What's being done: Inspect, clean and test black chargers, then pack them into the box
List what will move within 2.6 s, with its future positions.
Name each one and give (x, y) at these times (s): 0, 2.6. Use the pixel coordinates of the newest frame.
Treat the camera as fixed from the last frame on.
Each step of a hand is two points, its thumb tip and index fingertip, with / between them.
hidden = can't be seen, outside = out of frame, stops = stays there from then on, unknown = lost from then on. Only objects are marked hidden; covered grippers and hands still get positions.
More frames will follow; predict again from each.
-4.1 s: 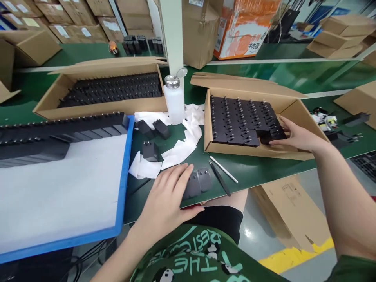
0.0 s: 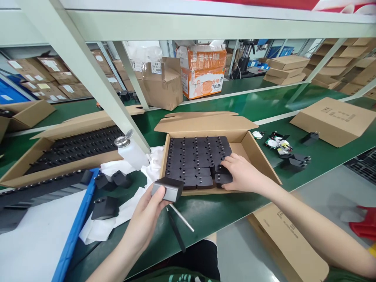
small bunch of black chargers: (167, 190) (185, 164)
right hand: (224, 185)/(222, 173) (198, 173)/(194, 172)

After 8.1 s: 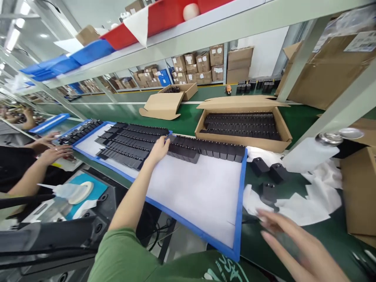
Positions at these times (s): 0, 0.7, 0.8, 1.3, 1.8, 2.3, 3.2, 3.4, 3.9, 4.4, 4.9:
row of six black chargers: (183, 153) (191, 160) (189, 159) (309, 281) (312, 269) (307, 268) (303, 262) stops
small white cleaning wipe: (256, 203) (256, 203) (256, 203) (256, 203) (256, 203) (256, 203) (256, 203) (256, 203) (250, 196) outside (361, 143)
white plastic bottle with metal cap: (311, 154) (311, 154) (311, 154) (311, 154) (311, 154) (311, 154) (311, 154) (311, 154) (311, 154) (307, 153) (311, 143)
left hand: (176, 140)/(173, 135) (183, 161)/(183, 155) (186, 166)/(185, 156) (271, 273)/(281, 245) (295, 281)/(290, 235) outside/(324, 253) (265, 244)/(262, 215) (262, 252)/(253, 215) (245, 253)/(236, 220) (298, 175)/(296, 157) (350, 157)/(344, 142)

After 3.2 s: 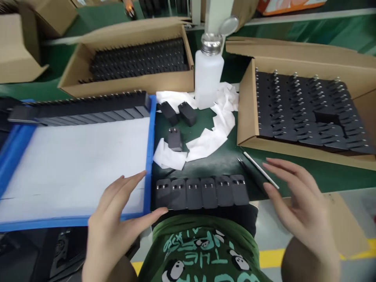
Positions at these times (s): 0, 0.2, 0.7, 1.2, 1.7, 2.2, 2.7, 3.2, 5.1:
small white cleaning wipe: (169, 157) (169, 157) (160, 153) (244, 13) (236, 43) (262, 46) (246, 9) (241, 49) (275, 44)
white plastic bottle with metal cap: (209, 74) (209, 74) (209, 74) (203, 80) (213, 69) (201, 53) (208, 65) (210, 61) (208, 74)
left hand: (160, 201)/(147, 174) (159, 209)/(142, 179) (140, 221)/(122, 195) (177, 108)/(173, 82) (229, 68)/(225, 50) (263, 57)/(263, 31) (232, 50)/(226, 26) (232, 58)/(229, 30) (213, 80)/(207, 47)
right hand: (266, 185)/(262, 168) (228, 172)/(217, 156) (167, 167)/(170, 168) (228, 26)/(233, 22) (224, 38)/(234, 23) (254, 33)/(260, 30) (245, 2)/outside (242, 10)/(238, 20) (332, 57)/(286, 66)

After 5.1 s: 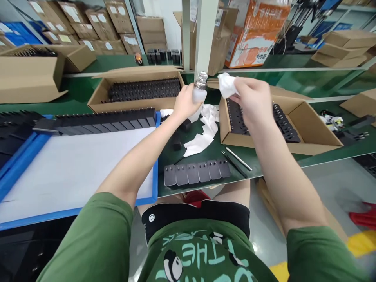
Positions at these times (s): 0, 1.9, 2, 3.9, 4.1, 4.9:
small white cleaning wipe: (227, 85) (242, 164) hidden (218, 89) (219, 104) (224, 162)
white plastic bottle with metal cap: (197, 98) (194, 100) (194, 100) (200, 82) (198, 90) (196, 100)
left hand: (201, 101)/(196, 84) (176, 183)/(173, 148) (177, 166)/(176, 133) (199, 96)/(204, 78) (206, 96)/(199, 83) (181, 173)/(179, 134)
right hand: (245, 90)/(232, 93) (246, 181)/(237, 162) unknown

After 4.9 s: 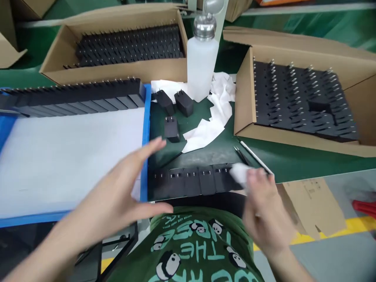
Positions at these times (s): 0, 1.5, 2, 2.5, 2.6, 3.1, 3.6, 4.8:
small white cleaning wipe: (240, 174) (294, 157) (270, 151) stops
black tweezers: (243, 157) (243, 157) (278, 163) (269, 186) (266, 192) (263, 193) hidden (263, 191)
left hand: (173, 190)/(168, 134) (179, 195)/(168, 155) (217, 185)/(212, 163) stops
right hand: (253, 194)/(260, 178) (306, 170)/(307, 151) (272, 164)/(274, 158) unknown

